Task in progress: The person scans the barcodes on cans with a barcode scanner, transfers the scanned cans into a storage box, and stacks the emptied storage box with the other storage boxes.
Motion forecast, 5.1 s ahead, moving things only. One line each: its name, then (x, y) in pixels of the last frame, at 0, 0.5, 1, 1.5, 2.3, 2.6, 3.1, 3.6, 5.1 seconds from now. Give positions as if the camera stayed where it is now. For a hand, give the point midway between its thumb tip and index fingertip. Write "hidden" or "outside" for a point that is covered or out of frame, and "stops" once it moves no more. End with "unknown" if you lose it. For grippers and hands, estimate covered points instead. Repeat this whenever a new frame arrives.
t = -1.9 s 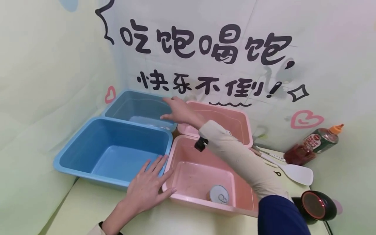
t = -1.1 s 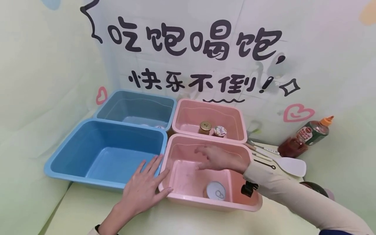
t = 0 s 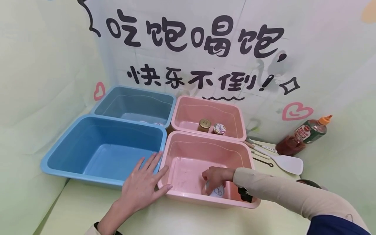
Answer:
yellow can with silver pull-tab lid: (216, 191) (215, 189) (214, 186) (213, 178) (226, 160) (241, 159) (270, 162) (285, 178) (285, 189)
right hand: (208, 190) (207, 188) (210, 187) (212, 180) (226, 159) (242, 158) (272, 163) (288, 179) (291, 195)

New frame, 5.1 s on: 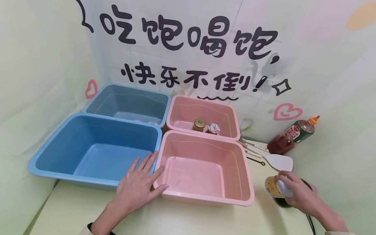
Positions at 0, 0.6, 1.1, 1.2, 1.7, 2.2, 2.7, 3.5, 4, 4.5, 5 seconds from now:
yellow can with silver pull-tab lid: (277, 187) (280, 189) (282, 189) (282, 189) (279, 174) (256, 135) (202, 109) (158, 103) (137, 108) (128, 110) (139, 110)
right hand: (283, 192) (283, 193) (285, 190) (285, 189) (282, 174) (258, 133) (203, 105) (155, 98) (135, 104) (125, 107) (135, 106)

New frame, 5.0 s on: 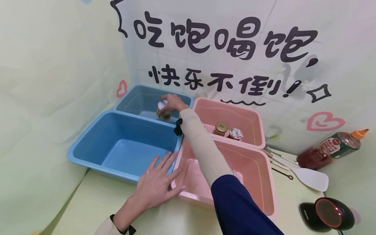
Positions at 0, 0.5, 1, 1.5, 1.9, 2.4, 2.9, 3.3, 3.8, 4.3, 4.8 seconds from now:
yellow can with silver pull-tab lid: (163, 110) (169, 110) (171, 108) (172, 108) (171, 107) (174, 106) (174, 110) (174, 110) (175, 111) (174, 115) (174, 115)
right hand: (160, 106) (165, 105) (168, 104) (171, 104) (169, 103) (172, 102) (173, 107) (173, 107) (173, 108) stops

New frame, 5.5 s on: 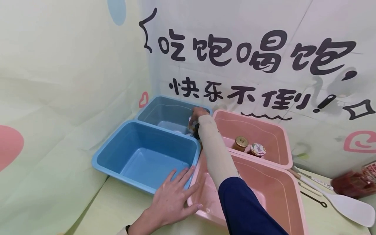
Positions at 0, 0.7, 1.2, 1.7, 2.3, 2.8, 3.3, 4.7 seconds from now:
right hand: (192, 121) (187, 119) (187, 121) (187, 124) (189, 122) (185, 104) (198, 106) (298, 196)

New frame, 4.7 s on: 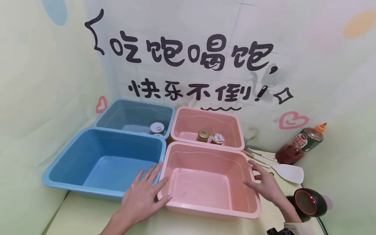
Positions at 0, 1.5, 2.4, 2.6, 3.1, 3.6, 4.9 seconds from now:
large pink plastic storage box: (209, 181) (217, 182) (218, 184) (220, 185) (226, 191) (230, 185) (161, 125)
left hand: (171, 188) (181, 177) (177, 176) (177, 178) (178, 179) (172, 164) (93, 111)
right hand: (248, 172) (256, 175) (258, 177) (262, 178) (274, 182) (294, 178) (236, 121)

